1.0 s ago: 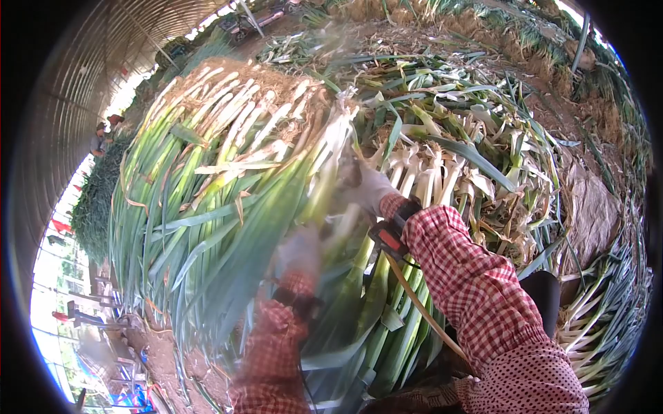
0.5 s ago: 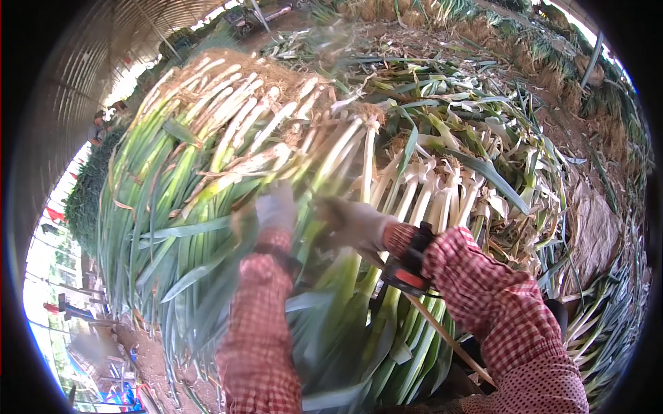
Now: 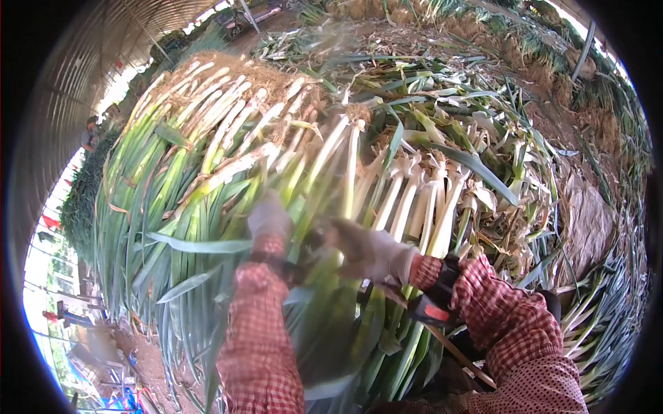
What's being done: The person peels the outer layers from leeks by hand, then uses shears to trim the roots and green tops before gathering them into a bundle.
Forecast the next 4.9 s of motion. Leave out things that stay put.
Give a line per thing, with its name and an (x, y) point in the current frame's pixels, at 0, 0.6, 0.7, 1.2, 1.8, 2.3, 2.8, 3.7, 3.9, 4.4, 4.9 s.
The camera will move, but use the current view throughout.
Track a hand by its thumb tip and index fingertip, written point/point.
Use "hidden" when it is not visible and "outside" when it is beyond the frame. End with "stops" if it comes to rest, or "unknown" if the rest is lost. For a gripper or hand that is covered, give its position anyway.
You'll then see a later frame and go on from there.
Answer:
leek bunch with white stalks: (287, 191) (304, 238) (311, 235) (323, 234) (331, 256) hidden hidden hidden hidden hidden hidden
leek bunch with white stalks: hidden hidden hidden hidden (283, 191) (312, 203) (325, 213) (329, 223) (327, 234) (334, 247) (334, 247)
leek bunch with white stalks: hidden hidden hidden hidden hidden hidden hidden hidden (269, 183) (281, 185) (282, 195)
metal hand tool with tan hose: (390, 290) (385, 279) (391, 281) (402, 255) (379, 254) (403, 275) (394, 232) (407, 241) (399, 266) (390, 267) (388, 260)
left hand: (283, 213)/(272, 200) (311, 277)/(297, 254) (316, 277)/(306, 254) (328, 275)/(324, 256) (293, 206)/(291, 202) (317, 228)/(302, 212) (327, 251)/(310, 232) (334, 260)/(323, 242) (340, 259)/(337, 240) (294, 202)/(287, 201) (296, 233)/(290, 228)
right hand: (338, 269)/(331, 219) (345, 259)/(351, 210) (351, 258)/(356, 208) (358, 241)/(362, 204) (334, 235)/(335, 200) (366, 251)/(368, 207) (370, 208)/(377, 177) (371, 215)/(375, 176) (351, 249)/(343, 207) (343, 256)/(329, 214) (351, 240)/(353, 203)

